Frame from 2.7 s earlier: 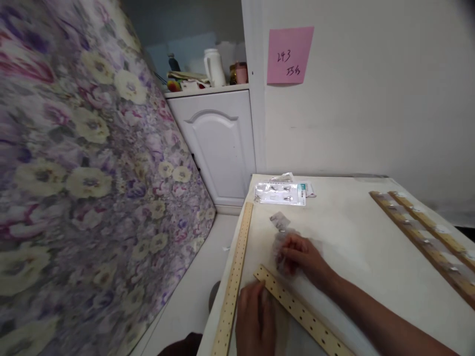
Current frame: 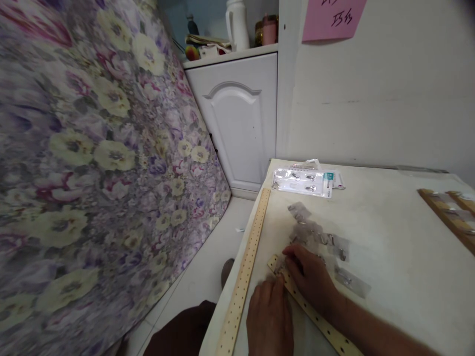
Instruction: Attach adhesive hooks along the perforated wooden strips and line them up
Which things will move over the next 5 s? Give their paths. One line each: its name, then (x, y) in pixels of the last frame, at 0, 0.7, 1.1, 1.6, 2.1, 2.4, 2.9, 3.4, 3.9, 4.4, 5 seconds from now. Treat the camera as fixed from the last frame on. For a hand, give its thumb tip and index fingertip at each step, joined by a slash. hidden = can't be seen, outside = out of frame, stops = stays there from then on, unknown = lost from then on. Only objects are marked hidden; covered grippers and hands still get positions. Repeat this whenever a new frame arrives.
clear adhesive hook: (352, 282) (352, 282) (352, 282) (348, 273) (346, 290) (319, 311) (306, 303) (297, 281) (302, 283) stops
left hand: (282, 297)/(283, 278) (279, 294)/(283, 278) (284, 297)/(286, 278) (293, 309)/(297, 307) (320, 331)/(324, 323) (324, 329)/(315, 303) (312, 317)/(301, 294) (301, 314)/(294, 295) (296, 323)/(298, 295) (294, 325)/(297, 295) (293, 326)/(297, 296)
right hand: (290, 259)/(285, 255) (287, 268)/(281, 270) (296, 267)/(287, 258) (363, 281)/(360, 269) (363, 308)/(355, 310) (338, 316)/(332, 321) (327, 295)/(317, 277) (314, 284)/(310, 276) (315, 284)/(309, 276) (314, 284)/(309, 276) (316, 285)/(311, 280)

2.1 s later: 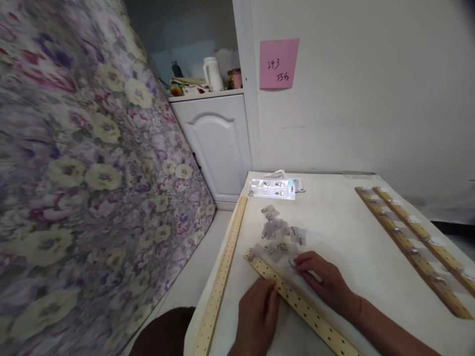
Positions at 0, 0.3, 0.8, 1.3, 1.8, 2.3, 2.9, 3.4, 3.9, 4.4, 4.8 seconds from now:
clear adhesive hook: (295, 263) (277, 282) (270, 280) (266, 267) (269, 268) stops
left hand: (275, 293)/(279, 288) (279, 291)/(274, 276) (273, 288)/(266, 274) (266, 288)/(262, 276) (261, 294)/(264, 274) (261, 297)/(264, 276) (261, 299)/(264, 277) (259, 300)/(264, 277) (257, 299)/(265, 278) (259, 293)/(263, 283) (261, 290)/(265, 283)
right hand: (304, 271)/(299, 274) (288, 280)/(283, 284) (283, 270)/(278, 258) (277, 266)/(274, 261) (278, 266)/(274, 261) (278, 267)/(274, 262) (278, 266)/(275, 263) (277, 268)/(275, 266) (277, 268)/(275, 268) (294, 251)/(291, 253) (295, 253)/(292, 247)

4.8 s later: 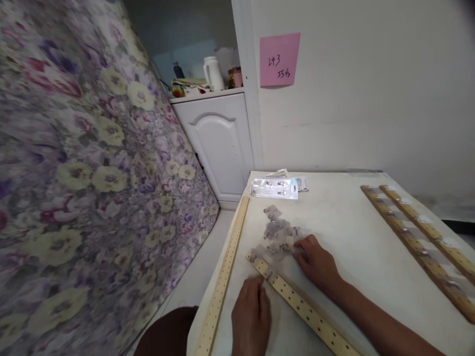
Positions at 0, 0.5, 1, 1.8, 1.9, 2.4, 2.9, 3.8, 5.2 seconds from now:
clear adhesive hook: (299, 240) (300, 240) (302, 244) (290, 291) (290, 291) (291, 290) (290, 290) (290, 291) (293, 288)
left hand: (264, 291)/(267, 284) (265, 290)/(268, 284) (265, 290)/(267, 283) (278, 329)/(283, 300) (277, 331)/(285, 300) (279, 329)/(288, 300) (279, 327)/(288, 300) (277, 330)/(287, 300) (276, 330)/(284, 306)
right hand: (299, 254)/(296, 248) (301, 254)/(300, 248) (308, 245)/(313, 250) (291, 283)/(293, 284) (292, 283)/(294, 284) (294, 283)/(295, 284) (294, 284)/(295, 284) (293, 284)/(295, 285) (290, 253)/(287, 246)

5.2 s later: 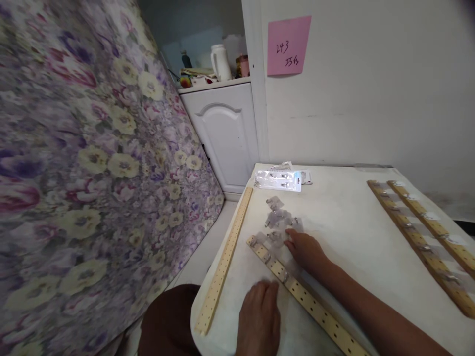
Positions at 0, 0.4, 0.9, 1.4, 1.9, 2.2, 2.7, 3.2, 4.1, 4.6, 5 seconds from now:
clear adhesive hook: (284, 235) (287, 237) (315, 262) (315, 291) (311, 295) stops
left hand: (270, 307)/(278, 286) (270, 307)/(280, 287) (272, 307)/(281, 293) (292, 329)/(301, 305) (291, 328)/(306, 302) (291, 328)/(307, 303) (290, 330)/(306, 304) (289, 329)/(306, 302) (289, 331)/(297, 331) (284, 326)/(295, 329) (285, 326)/(294, 329)
right hand: (287, 241)/(286, 235) (292, 244)/(296, 244) (318, 254)/(314, 246) (315, 289)/(312, 282) (315, 290)/(311, 284) (315, 290)/(311, 284) (316, 292)/(311, 284) (314, 292)/(311, 284) (281, 240)/(282, 241) (279, 241)/(279, 238) (281, 241)/(279, 234)

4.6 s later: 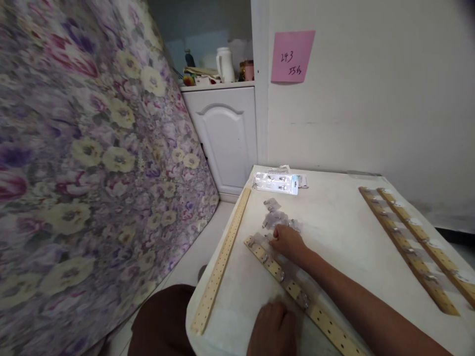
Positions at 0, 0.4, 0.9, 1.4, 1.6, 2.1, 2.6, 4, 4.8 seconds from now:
clear adhesive hook: (272, 236) (274, 236) (304, 241) (345, 290) (351, 299) (355, 316) (356, 339) (349, 332) (342, 327)
left hand: (280, 325)/(290, 328) (280, 326)/(290, 328) (287, 331)/(295, 331) (287, 330)/(299, 323) (291, 331)/(303, 321) outside (355, 333)/(364, 352) outside outside/(344, 335)
right hand: (276, 241)/(276, 239) (278, 242)/(276, 235) (312, 241)/(311, 243) (343, 279)/(335, 276) (345, 291)/(336, 289) (345, 300)/(346, 300) (360, 328)/(348, 322) (345, 316)/(340, 315) (341, 314)/(336, 311)

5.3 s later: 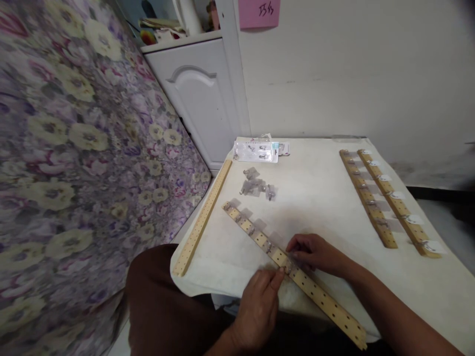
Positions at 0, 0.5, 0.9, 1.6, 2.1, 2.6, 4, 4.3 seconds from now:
perforated wooden strip: (280, 257) (280, 257) (280, 257) (276, 255) (265, 252) (255, 243) (248, 237) (248, 237)
clear adhesive hook: (290, 265) (290, 266) (290, 264) (269, 254) stops
clear adhesive hook: hidden hidden hidden hidden hidden (260, 198) (262, 192) (274, 200)
left hand: (274, 293)/(289, 270) (275, 292)/(289, 269) (273, 293)/(289, 272) (270, 293)/(282, 281) (261, 297)/(273, 288) (244, 281)/(254, 271) (241, 267)/(249, 266) (242, 269)/(250, 267)
right hand: (292, 256)/(290, 255) (293, 257)/(290, 255) (293, 255)/(290, 253) (317, 310)/(318, 291) (306, 304)/(308, 300) (286, 289)/(287, 286) (270, 193)/(271, 193) (284, 196)/(287, 202)

